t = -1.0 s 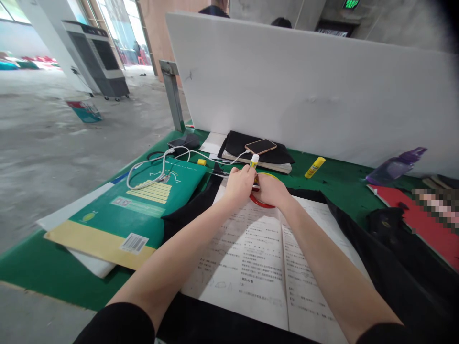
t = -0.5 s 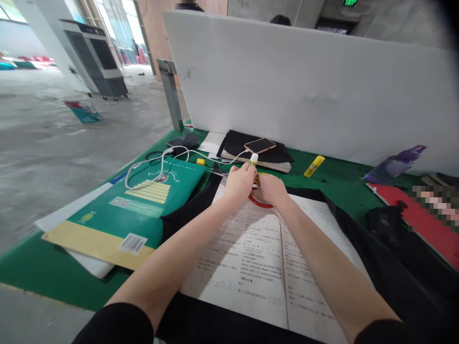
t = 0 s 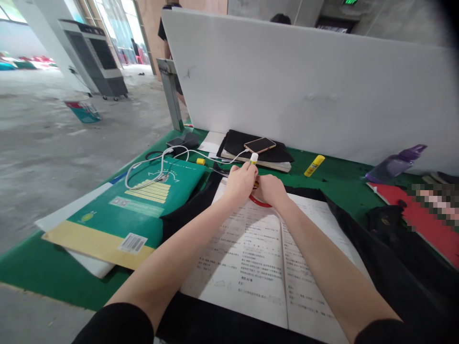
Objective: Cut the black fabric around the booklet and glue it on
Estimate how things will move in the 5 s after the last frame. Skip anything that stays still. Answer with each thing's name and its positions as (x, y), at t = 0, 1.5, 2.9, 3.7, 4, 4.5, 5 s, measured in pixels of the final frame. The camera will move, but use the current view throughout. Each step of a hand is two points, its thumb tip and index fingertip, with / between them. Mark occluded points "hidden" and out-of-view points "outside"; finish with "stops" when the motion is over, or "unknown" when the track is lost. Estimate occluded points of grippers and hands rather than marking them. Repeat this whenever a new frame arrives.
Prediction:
scissors with red and yellow handles: (256, 186) (278, 154) (291, 177) (287, 176) (294, 177) (298, 176) (298, 176)
capped yellow glue stick: (314, 165) (314, 165) (314, 165) (314, 165) (314, 165) (313, 158) (301, 157)
black fabric sheet: (192, 211) (189, 223) (202, 207) (203, 207) stops
left hand: (255, 173)/(254, 176) (187, 138)/(182, 129) (224, 172)/(220, 169) (225, 181)/(223, 170) (225, 181)/(222, 170) (225, 181)/(223, 172) (225, 181)/(226, 173)
right hand: (251, 190)/(256, 186) (278, 165)/(282, 156) (296, 177)/(296, 171) (293, 186)/(284, 182) (301, 187)/(295, 184) (282, 187)/(283, 183) (274, 189)/(271, 185)

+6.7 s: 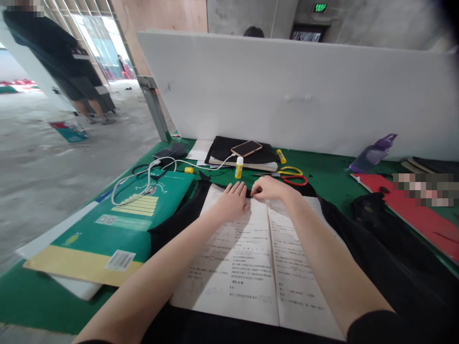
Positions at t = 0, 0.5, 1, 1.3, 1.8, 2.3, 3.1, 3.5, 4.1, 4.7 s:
left hand: (248, 204)/(247, 189) (246, 206)/(241, 191) (240, 206)/(233, 187) (236, 205)/(232, 189) (228, 201)/(225, 188) (227, 201)/(226, 189) (225, 198)/(220, 184) (226, 197)/(219, 187) (225, 196)/(217, 187) (232, 198)/(232, 185)
right hand: (259, 197)/(253, 198) (244, 185)/(238, 179) (235, 195)/(234, 181) (233, 195)/(232, 183) (232, 199)/(231, 183) (230, 202)/(228, 188) stops

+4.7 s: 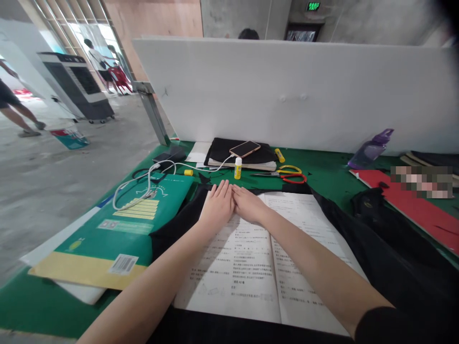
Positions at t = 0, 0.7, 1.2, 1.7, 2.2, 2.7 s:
uncapped yellow and white glue stick: (238, 168) (237, 168) (232, 163) (213, 180) (212, 181) (207, 183)
left hand: (232, 198)/(231, 185) (236, 203)/(233, 191) (236, 203)/(239, 194) (235, 206)/(238, 198) (234, 209)/(241, 201) (234, 207)/(238, 196)
right hand: (232, 202)/(228, 188) (238, 178)/(231, 170) (235, 171)/(234, 158) (210, 184)/(212, 181) (207, 186)/(213, 184) (206, 186)/(207, 183)

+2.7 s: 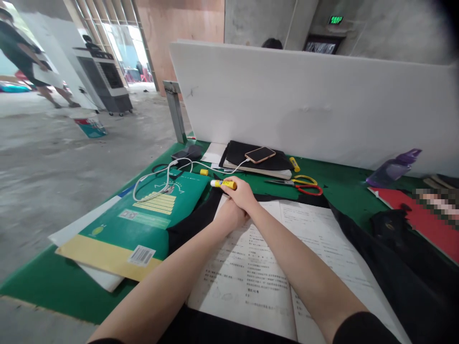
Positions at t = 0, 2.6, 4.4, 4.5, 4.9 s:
uncapped yellow and white glue stick: (224, 184) (227, 179) (221, 188) (219, 189) (232, 176)
right hand: (223, 188)/(224, 185) (224, 188)/(218, 177) (220, 191)/(225, 185) (220, 193)/(224, 187) (228, 179)/(234, 171)

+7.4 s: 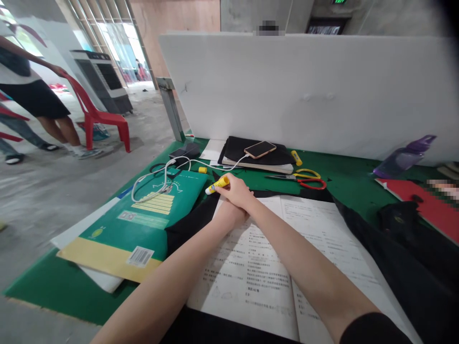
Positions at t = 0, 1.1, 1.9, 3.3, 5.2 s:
uncapped yellow and white glue stick: (217, 185) (252, 171) stops
black fabric sheet: (201, 213) (201, 213) (201, 213) (187, 250) (206, 239)
right hand: (217, 188)/(221, 182) (248, 175)/(254, 170) (249, 193)/(239, 187) (241, 207)/(237, 193) (235, 211)/(233, 193)

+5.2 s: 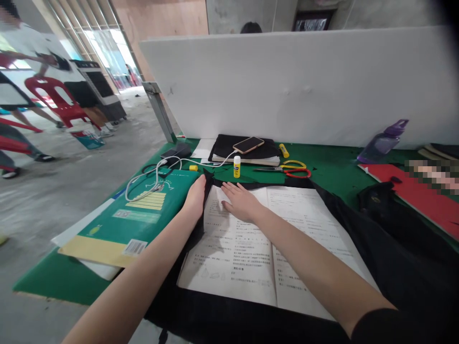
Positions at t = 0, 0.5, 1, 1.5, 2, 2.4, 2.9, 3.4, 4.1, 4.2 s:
black fabric sheet: (196, 229) (206, 238) (205, 235) (201, 229) (204, 233) (206, 234) (210, 234) (214, 237) (215, 203) (215, 206)
left hand: (204, 176)/(210, 174) (221, 178)/(219, 177) (211, 170)/(217, 173) (216, 186)/(220, 180) (220, 195)/(222, 182) (222, 195)/(223, 182) (222, 195)/(223, 182) (219, 194)/(215, 182) (229, 236)/(226, 217) (229, 239)/(228, 222)

